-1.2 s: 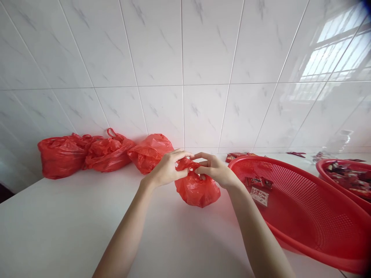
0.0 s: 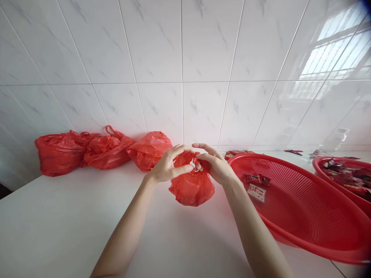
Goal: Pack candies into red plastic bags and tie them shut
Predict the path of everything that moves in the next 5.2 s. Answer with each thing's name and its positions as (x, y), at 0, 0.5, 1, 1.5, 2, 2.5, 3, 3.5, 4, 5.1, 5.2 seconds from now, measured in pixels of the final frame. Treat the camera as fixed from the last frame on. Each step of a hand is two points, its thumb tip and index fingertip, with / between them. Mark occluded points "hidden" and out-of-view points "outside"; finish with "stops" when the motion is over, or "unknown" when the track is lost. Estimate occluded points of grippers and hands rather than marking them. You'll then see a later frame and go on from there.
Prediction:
small red plastic bag of candies: (192, 187) (191, 178) (180, 162) (188, 171) (187, 184) (188, 193) (186, 184) (183, 171) (183, 167) (197, 179) (195, 184)
left hand: (195, 166)/(198, 153) (185, 147)/(189, 151) (168, 146)/(170, 144) (193, 163)/(190, 143) (197, 154)/(198, 159) (194, 152)/(195, 158) (194, 153)/(191, 160) (177, 144)/(182, 142) (176, 145)/(172, 153) (204, 163)/(201, 169) (204, 163)/(195, 174)
right hand: (198, 155)/(193, 146) (196, 152)/(189, 149) (220, 139)/(215, 147) (210, 140)/(203, 146) (182, 178)/(178, 158) (179, 174)/(182, 177) (179, 183)/(179, 174) (199, 148)/(191, 146) (200, 153)/(193, 154) (200, 147)/(200, 155) (203, 146)/(202, 154)

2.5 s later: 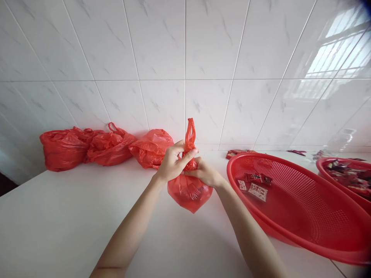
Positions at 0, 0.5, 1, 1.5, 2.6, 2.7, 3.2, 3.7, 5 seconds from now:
small red plastic bag of candies: (190, 191) (188, 182) (185, 169) (185, 165) (198, 178) (196, 183) (195, 170) (68, 168) (27, 186)
left hand: (196, 150)/(197, 157) (197, 151)/(193, 158) (180, 142)/(184, 140) (178, 143)/(174, 151) (206, 161)/(203, 168) (207, 161)/(197, 172) (198, 156)/(201, 162) (65, 151)/(63, 153) (158, 146)/(158, 149)
right hand: (181, 171)/(184, 175) (181, 180)/(181, 171) (201, 146)/(193, 144) (202, 151)/(195, 152) (202, 145)/(202, 153) (205, 144)/(205, 152) (197, 149)/(197, 152) (245, 136)/(240, 133) (209, 153)/(207, 148)

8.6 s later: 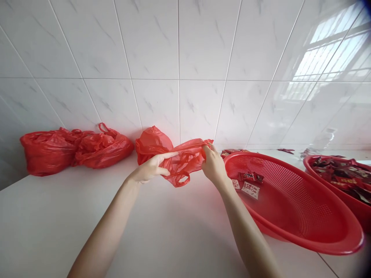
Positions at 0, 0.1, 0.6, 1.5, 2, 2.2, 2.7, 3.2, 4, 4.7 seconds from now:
red plastic bag with handles: (187, 160) (185, 158) (182, 164) (184, 193) (183, 198) (184, 197) (184, 203) (191, 203) stops
handful of red candy packets: (249, 184) (249, 184) (249, 184) (249, 184) (249, 184) (249, 184) (249, 184) (249, 184) (246, 180) (239, 183)
left hand: (170, 172)/(179, 153) (167, 169)/(173, 151) (177, 162)/(177, 154) (160, 194)/(173, 186) (157, 197)/(176, 180) (165, 181)/(177, 170) (167, 211)/(178, 196) (179, 213)/(182, 196) (179, 207)/(186, 187) (176, 202)/(183, 183)
right hand: (210, 162)/(201, 147) (209, 162)/(198, 150) (195, 174)/(196, 158) (206, 200)/(196, 179) (209, 211)/(195, 188) (209, 213)/(195, 190) (200, 217)/(195, 190) (248, 187)/(240, 162) (247, 183)/(243, 179) (231, 189)/(233, 179)

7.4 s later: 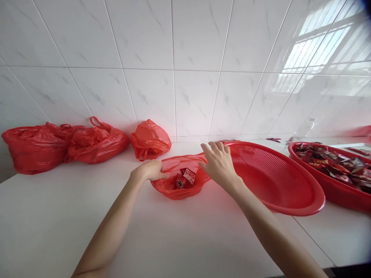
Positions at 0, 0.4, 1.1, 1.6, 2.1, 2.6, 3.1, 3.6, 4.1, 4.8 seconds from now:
red plastic bag with handles: (180, 179) (182, 178) (180, 177) (181, 176) (182, 171) (180, 174) (173, 165) (184, 158) (175, 160) (182, 162)
handful of red candy packets: (185, 178) (185, 178) (184, 177) (185, 174) (178, 175) (171, 183) hidden hidden hidden hidden
left hand: (169, 178)/(157, 178) (164, 173)/(156, 174) (162, 165)/(177, 161) (159, 174)/(162, 152) (170, 144)/(166, 129) (177, 145)/(173, 132) (153, 134)/(146, 122) (162, 158)/(158, 135) (167, 144)/(168, 148) (169, 151)/(169, 140)
right hand: (204, 159)/(203, 153) (210, 153)/(204, 146) (202, 145)/(196, 138) (204, 144)/(197, 138) (205, 143)/(199, 125) (188, 155)/(185, 134) (192, 134)/(181, 142) (206, 128)/(199, 135) (200, 133)/(195, 137) (192, 140)/(187, 145)

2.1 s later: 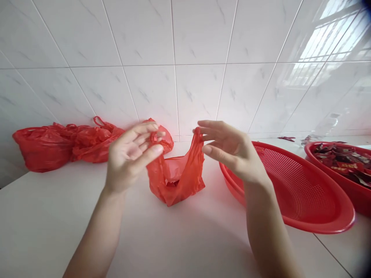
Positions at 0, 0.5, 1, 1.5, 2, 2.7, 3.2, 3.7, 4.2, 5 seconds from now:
red plastic bag with handles: (176, 179) (173, 183) (168, 170) (183, 161) (174, 163) (182, 164) (171, 173) (171, 177) (170, 165) (173, 182)
handful of red candy packets: (173, 182) (165, 191) hidden hidden hidden hidden hidden hidden hidden hidden
left hand: (164, 147)/(160, 130) (172, 148)/(168, 133) (145, 136)/(137, 122) (160, 161)/(158, 135) (165, 145)/(167, 149) (168, 152)/(169, 140) (158, 137)/(162, 141) (162, 146)/(164, 146) (156, 139)/(163, 143) (159, 146)/(159, 146)
right hand: (203, 147)/(197, 126) (184, 161)/(180, 136) (191, 135)/(179, 143) (208, 128)/(200, 136) (202, 133)/(196, 137) (194, 140)/(188, 146) (191, 137)/(190, 145) (182, 147)/(180, 153) (190, 140)/(187, 142) (184, 148)/(185, 147)

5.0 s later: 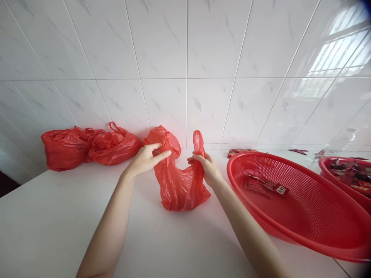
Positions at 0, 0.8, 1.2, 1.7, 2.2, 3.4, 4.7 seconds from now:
left hand: (172, 153)/(170, 153) (175, 152)/(171, 161) (185, 159)/(185, 165) (182, 162)/(180, 168) (182, 176)/(187, 168) (177, 161)/(182, 159) (188, 155)/(187, 162)
right hand: (194, 156)/(195, 155) (195, 153)/(191, 156) (186, 166)/(189, 173) (194, 173)/(184, 162) (193, 174)/(189, 170) (199, 175)/(194, 176) (178, 177)/(180, 179)

